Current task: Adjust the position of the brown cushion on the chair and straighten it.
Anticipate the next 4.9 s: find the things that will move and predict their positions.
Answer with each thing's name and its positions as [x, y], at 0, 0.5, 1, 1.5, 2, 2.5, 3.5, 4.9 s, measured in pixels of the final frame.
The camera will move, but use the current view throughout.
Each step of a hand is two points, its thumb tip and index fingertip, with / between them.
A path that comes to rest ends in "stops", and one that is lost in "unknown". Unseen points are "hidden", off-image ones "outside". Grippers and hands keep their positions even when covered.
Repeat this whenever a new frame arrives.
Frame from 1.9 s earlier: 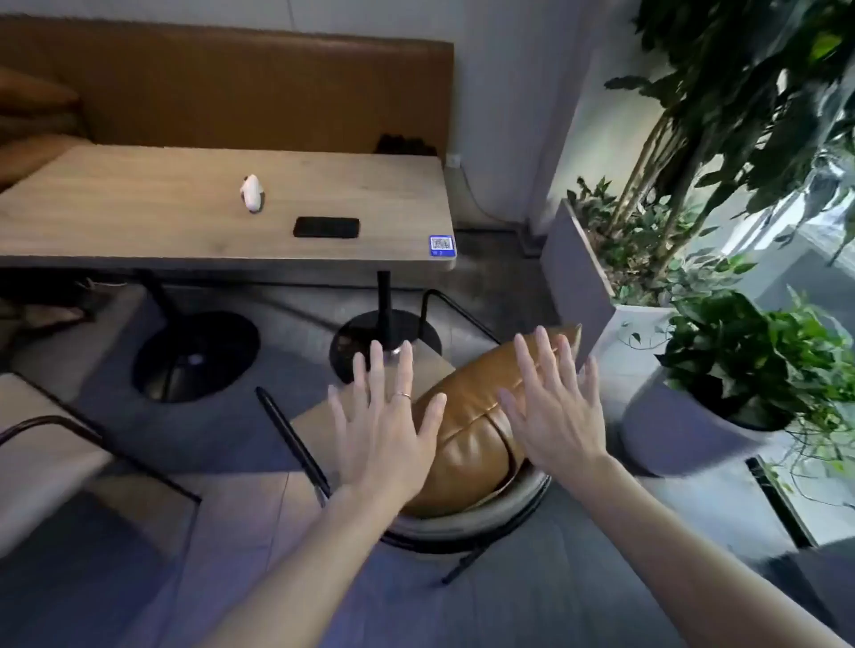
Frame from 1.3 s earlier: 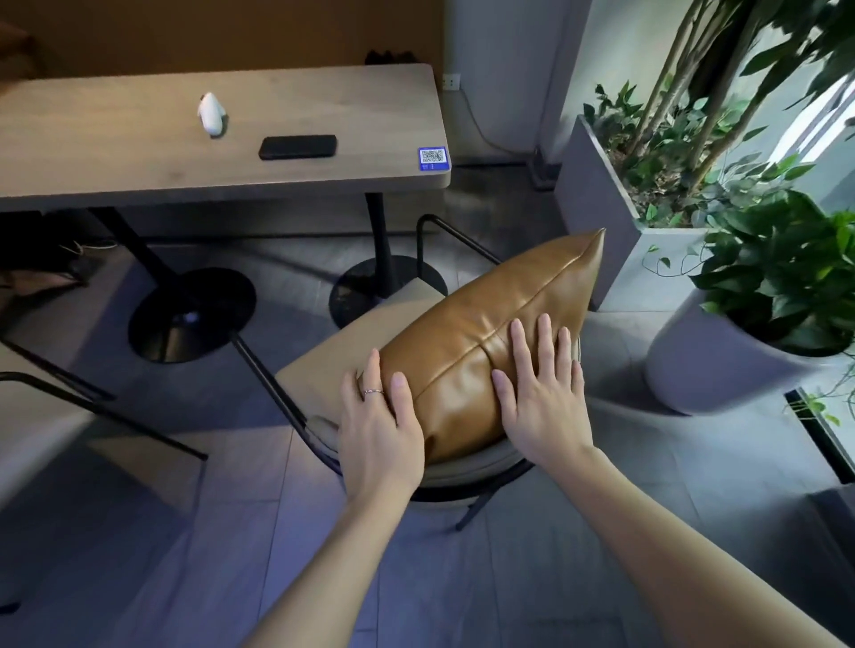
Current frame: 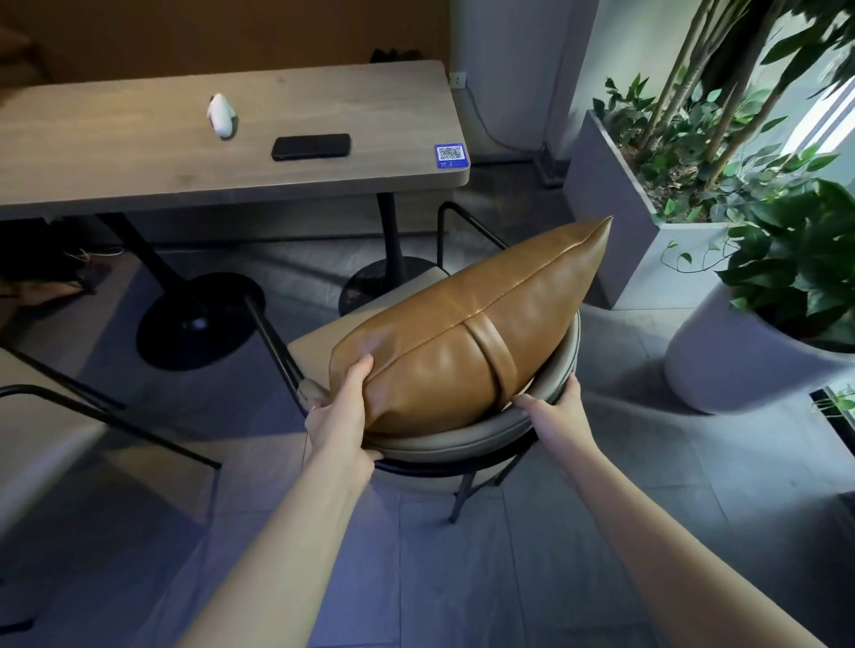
brown leather cushion: [465, 331] [408, 317] [363, 298] [356, 294] [322, 282] [312, 291] [303, 293] [332, 291]
grey padded chair with black frame: [427, 421] [371, 393] [340, 364] [340, 367] [355, 363] [367, 367] [363, 375] [357, 361]
left hand: [375, 348]/[336, 390] [301, 304]/[282, 337] [247, 260]/[250, 280] [236, 253]/[168, 235] [409, 318]/[385, 221] [444, 286]/[401, 230] [441, 283]/[407, 221] [175, 201]/[189, 218]
right hand: [508, 399]/[551, 374] [420, 373]/[487, 371] [357, 349]/[427, 369] [360, 348]/[408, 364] [417, 318]/[456, 317] [414, 319]/[450, 316] [413, 319]/[468, 308] [282, 204]/[313, 208]

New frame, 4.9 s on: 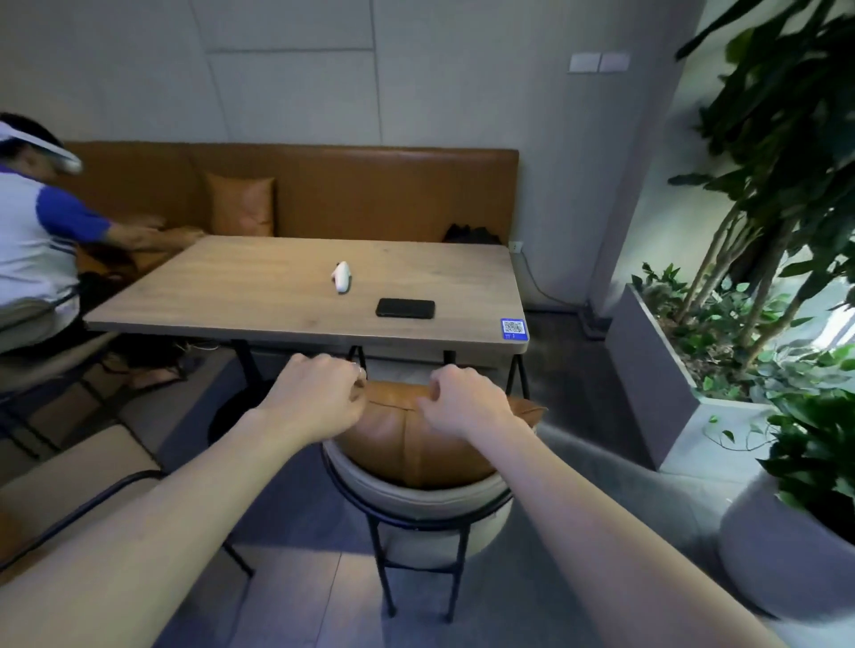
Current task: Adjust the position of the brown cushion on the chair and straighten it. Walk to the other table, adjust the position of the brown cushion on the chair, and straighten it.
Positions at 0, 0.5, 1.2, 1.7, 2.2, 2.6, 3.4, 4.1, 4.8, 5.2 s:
brown leather cushion: [407, 428] [4, 413] stops
brown leather cushion: hidden outside outside outside outside outside outside outside [58, 438] [43, 430]
grey padded chair with black frame: [67, 501] [67, 501] [67, 501] [67, 501] [67, 501] [67, 501] [34, 560] [131, 531] [156, 495] [136, 486]
left hand: [361, 389]/[359, 395] outside unknown
right hand: [420, 395]/[434, 394] outside outside outside outside outside outside/[14, 557] [84, 488]/[150, 483] [57, 485]/[134, 492] [28, 483]/[90, 487]

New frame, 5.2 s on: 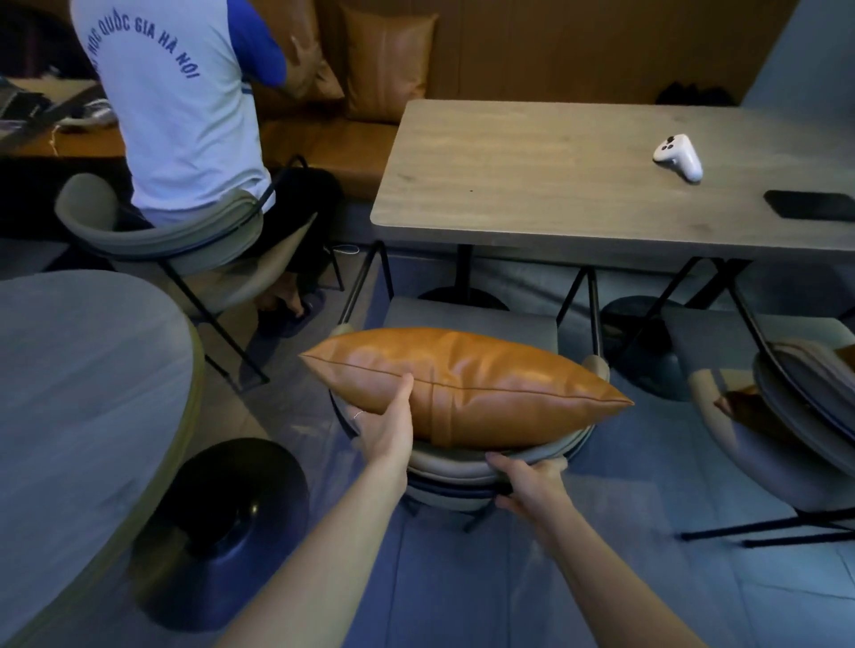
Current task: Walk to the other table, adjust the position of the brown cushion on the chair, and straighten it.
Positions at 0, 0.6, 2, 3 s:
brown leather cushion: [461, 385] [464, 367] [508, 376] [494, 374]
grey padded chair with black frame: [461, 428] [463, 424] [490, 426] [480, 424]
left hand: [407, 369]/[349, 402] [367, 354]/[345, 373] [411, 351]/[376, 382] [410, 359]/[388, 378]
right hand: [486, 457]/[528, 453] [479, 431]/[524, 432] [532, 437]/[570, 428] [518, 430]/[566, 436]

